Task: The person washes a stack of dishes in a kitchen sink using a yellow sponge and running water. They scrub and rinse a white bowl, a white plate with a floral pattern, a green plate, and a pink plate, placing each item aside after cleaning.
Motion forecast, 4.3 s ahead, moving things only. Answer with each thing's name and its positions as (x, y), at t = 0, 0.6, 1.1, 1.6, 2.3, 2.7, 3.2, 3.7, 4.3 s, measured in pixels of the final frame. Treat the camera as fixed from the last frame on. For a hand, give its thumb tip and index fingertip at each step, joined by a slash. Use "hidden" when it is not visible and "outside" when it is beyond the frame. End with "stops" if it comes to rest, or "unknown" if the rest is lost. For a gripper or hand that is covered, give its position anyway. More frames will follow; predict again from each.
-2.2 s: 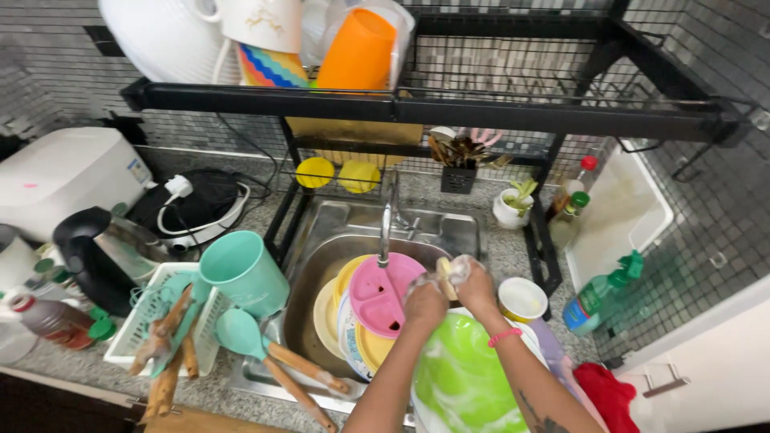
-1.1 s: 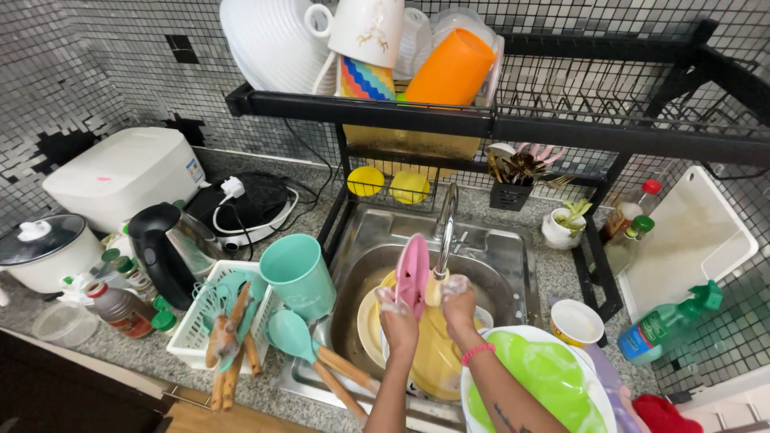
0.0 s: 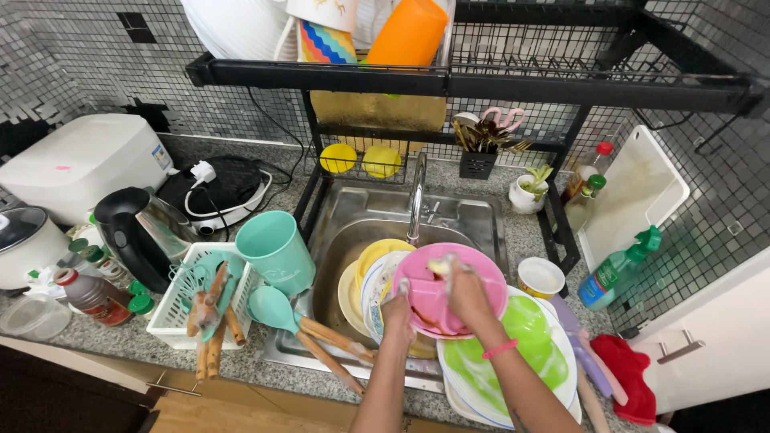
pink divided plate: (448, 290) (476, 284) (474, 289) (475, 285) (476, 286) (476, 280) (479, 286) (470, 279) (462, 275)
yellow sponge: (440, 267) (467, 261) (480, 254) (431, 267) (429, 266) (431, 263) (439, 277) (431, 296) (435, 312)
left hand: (407, 281)/(406, 283) (443, 293)/(440, 274) (415, 273)/(437, 277) (411, 267)/(430, 273) (411, 264)/(428, 270) (407, 263)/(428, 263) (414, 265)/(433, 266) (404, 263)/(423, 261) (406, 267)/(416, 265)
right hand: (453, 274)/(449, 255) (480, 279)/(482, 255) (479, 276)/(485, 253) (448, 274)/(442, 264) (443, 277)/(437, 259) (431, 289)/(432, 279) (438, 303)/(435, 291) (440, 319)/(430, 306) (447, 324)/(443, 314)

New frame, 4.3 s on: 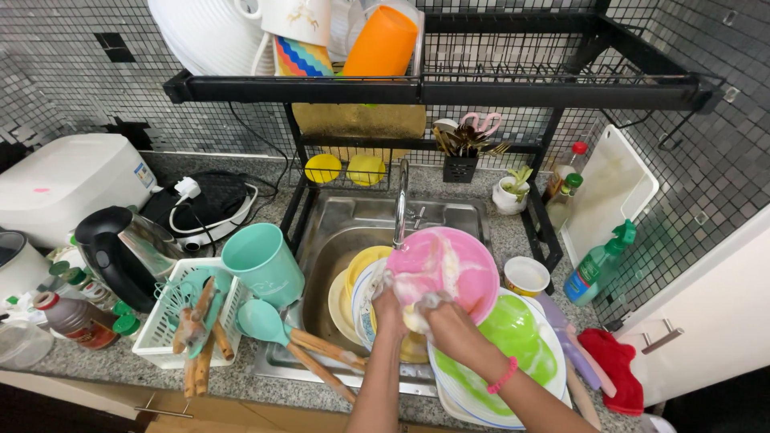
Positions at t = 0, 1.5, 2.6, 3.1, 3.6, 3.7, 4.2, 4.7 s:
pink divided plate: (443, 279) (474, 284) (479, 280) (463, 259) (455, 262) (462, 268) stops
yellow sponge: (416, 316) (444, 248) (424, 264) (445, 291) (489, 258) (493, 237) (475, 218) (421, 229)
left hand: (388, 274)/(399, 272) (416, 269)/(426, 270) (418, 259)/(430, 257) (418, 254)/(423, 254) (408, 253)/(415, 252) (415, 253)/(422, 254) (430, 256)/(424, 240) (421, 253)/(421, 237)
right hand: (429, 327)/(424, 318) (450, 264)/(444, 257) (430, 265)/(429, 259) (453, 314)/(445, 300) (498, 275)/(492, 259) (502, 251)/(498, 238) (493, 222)/(483, 206) (442, 230)/(429, 220)

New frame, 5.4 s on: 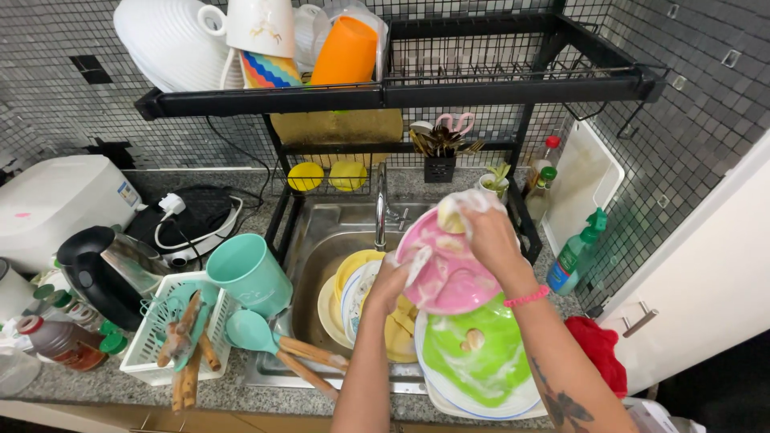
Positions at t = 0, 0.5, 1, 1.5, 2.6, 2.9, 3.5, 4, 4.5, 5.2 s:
yellow sponge: (451, 215) (412, 228) (402, 244) (450, 212) (474, 234) (478, 203) (425, 235) (443, 270) (411, 250) (408, 282)
left hand: (427, 253)/(423, 249) (399, 255)/(406, 249) (382, 251)/(404, 253) (381, 249)/(402, 247) (407, 243)/(409, 236) (412, 249)/(407, 250) (399, 249)/(405, 251) (384, 244)/(394, 240) (393, 242)/(405, 236) (394, 254)/(400, 250)
right hand: (472, 221)/(459, 208) (431, 246)/(419, 225) (412, 261)/(412, 238) (464, 226)/(455, 209) (463, 257)/(456, 234) (465, 222)/(472, 197) (441, 259)/(430, 235) (427, 295)/(445, 273) (421, 268)/(415, 250) (415, 300)/(409, 291)

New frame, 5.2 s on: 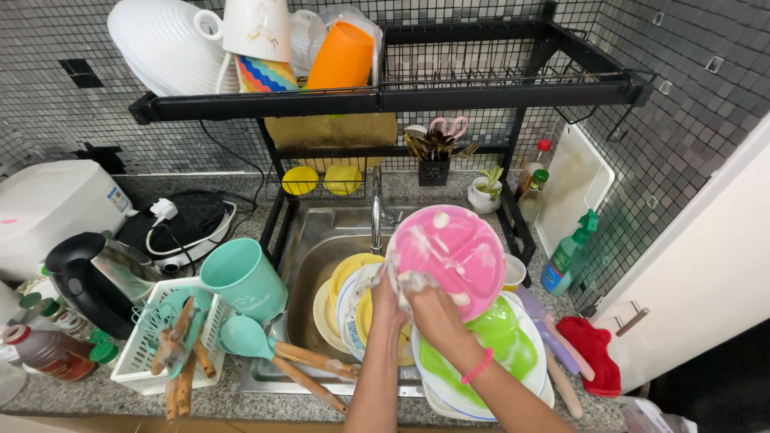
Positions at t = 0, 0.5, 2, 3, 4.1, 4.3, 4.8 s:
pink divided plate: (446, 262) (440, 266) (457, 261) (441, 259) (438, 267) (442, 265) (434, 275)
yellow sponge: (409, 286) (467, 236) (456, 199) (418, 214) (451, 257) (480, 227) (485, 235)
left hand: (394, 258)/(400, 254) (384, 254)/(395, 257) (429, 265)/(431, 251) (409, 267)/(408, 252) (404, 272)/(401, 261) (410, 269)/(406, 258) (388, 277)/(410, 281)
right hand: (417, 304)/(410, 295) (472, 254)/(466, 242) (459, 218)/(459, 207) (423, 239)/(414, 225) (450, 278)/(450, 263) (480, 242)/(483, 225) (506, 229)/(502, 222)

